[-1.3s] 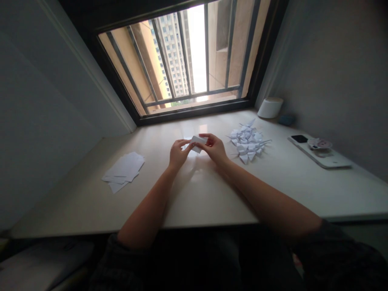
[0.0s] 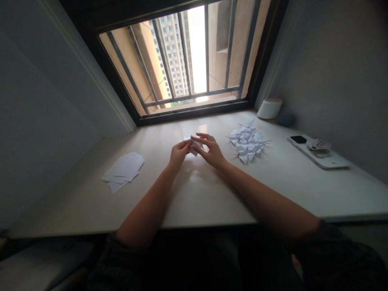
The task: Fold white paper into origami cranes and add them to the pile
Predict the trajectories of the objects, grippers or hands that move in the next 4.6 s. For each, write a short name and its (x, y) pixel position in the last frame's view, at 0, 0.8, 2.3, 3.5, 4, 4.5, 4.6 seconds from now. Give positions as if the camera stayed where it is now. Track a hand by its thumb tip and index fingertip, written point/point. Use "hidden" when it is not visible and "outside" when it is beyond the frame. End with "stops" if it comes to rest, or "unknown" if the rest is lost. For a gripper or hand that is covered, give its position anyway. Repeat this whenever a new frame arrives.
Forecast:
partly folded white origami paper: (193, 147) (192, 144) (199, 146) (201, 149) (195, 142) stops
left hand: (193, 141)/(195, 141) (189, 140)/(191, 139) (198, 144)/(197, 143) (202, 149)/(202, 150) (194, 141)/(195, 144) stops
right hand: (193, 147)/(191, 138) (193, 147)/(193, 144) (200, 140)/(199, 138) (199, 141)/(199, 140) (196, 143)/(198, 145) (197, 142)/(200, 147) (197, 142)/(202, 147)

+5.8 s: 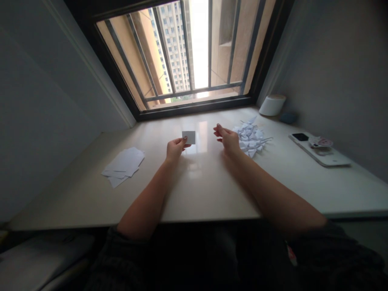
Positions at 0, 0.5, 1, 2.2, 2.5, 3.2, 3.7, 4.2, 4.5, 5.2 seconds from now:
partly folded white origami paper: (189, 137) (197, 140) (198, 142) (192, 134) (193, 134) (195, 133) (196, 134) (198, 133) (194, 131) (195, 131)
left hand: (190, 136)/(190, 140) (197, 139)/(197, 143) (200, 141)/(199, 145) (198, 139)/(197, 143) (199, 140)/(198, 143) (201, 140)/(200, 144) (200, 140)/(199, 144) (197, 140)/(196, 143) stops
right hand: (216, 124)/(212, 130) (200, 136)/(200, 139) (201, 136)/(201, 141) (198, 139)/(198, 140) (199, 138)/(198, 139) (204, 132)/(204, 137) (200, 136)/(200, 143) (201, 135)/(201, 142) (196, 141)/(196, 141) (196, 140)/(197, 144)

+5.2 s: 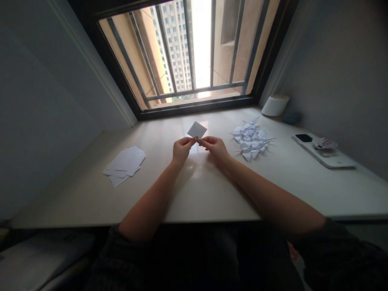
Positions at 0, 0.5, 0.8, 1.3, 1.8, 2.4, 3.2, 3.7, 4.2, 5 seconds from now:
partly folded white origami paper: (197, 130) (195, 133) (195, 134) (201, 144) (194, 147) (201, 137) (192, 136) (194, 136) (200, 139) (200, 136)
left hand: (198, 138)/(197, 142) (189, 134)/(187, 142) (188, 134)/(186, 143) (197, 139)/(192, 146) (195, 136)/(194, 141) (200, 140)/(199, 143) (194, 136)/(193, 136) (194, 138)/(192, 138) (199, 139)/(199, 136) (198, 138)/(197, 135)
right hand: (198, 140)/(199, 143) (196, 143)/(197, 146) (195, 145)/(197, 148) (200, 138)/(202, 132) (194, 146)/(198, 142) (202, 139)/(205, 135) (198, 141)/(198, 135) (197, 142)/(197, 136) (201, 137)/(202, 142) (202, 135)/(202, 136)

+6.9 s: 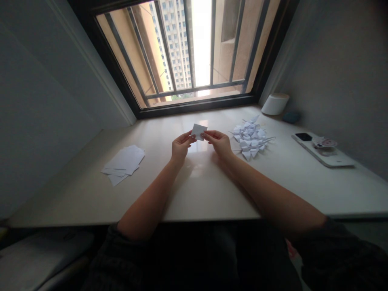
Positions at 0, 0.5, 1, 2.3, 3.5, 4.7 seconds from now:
partly folded white origami paper: (199, 132) (198, 133) (198, 133) (200, 134) (200, 133) (199, 143)
left hand: (196, 136)/(193, 131) (199, 137)/(194, 131) (199, 138)/(195, 133) (199, 138)/(198, 134) (200, 137)/(200, 141) (201, 139)/(199, 141)
right hand: (202, 134)/(203, 133) (202, 134)/(203, 135) (202, 135)/(203, 135) (204, 134)/(216, 138) (200, 137)/(211, 135) (202, 140)/(202, 131)

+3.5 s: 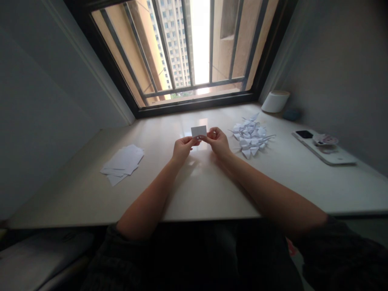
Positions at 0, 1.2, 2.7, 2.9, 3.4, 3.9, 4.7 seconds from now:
partly folded white origami paper: (199, 132) (198, 142) (197, 135) (199, 136) (201, 137) (199, 135) (198, 132)
left hand: (200, 136)/(199, 140) (200, 138)/(199, 140) (196, 135)/(192, 126) (198, 135)/(197, 130) (206, 143)/(201, 132) (196, 132)/(196, 130) (197, 133)/(197, 129)
right hand: (200, 136)/(210, 133) (201, 138)/(201, 129) (202, 135)/(200, 131) (204, 136)/(200, 132) (207, 135)/(201, 131) stops

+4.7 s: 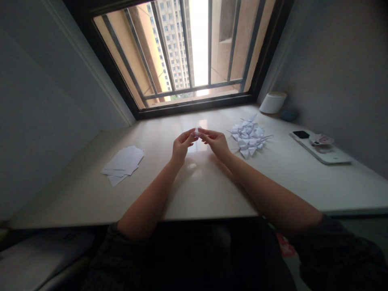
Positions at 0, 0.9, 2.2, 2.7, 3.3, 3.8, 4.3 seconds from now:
left hand: (195, 134)/(195, 130) (192, 133)/(192, 136) (192, 134)/(191, 134) (193, 134)/(190, 137) (193, 134)/(189, 136) (193, 134)/(185, 138) (195, 136)/(186, 133)

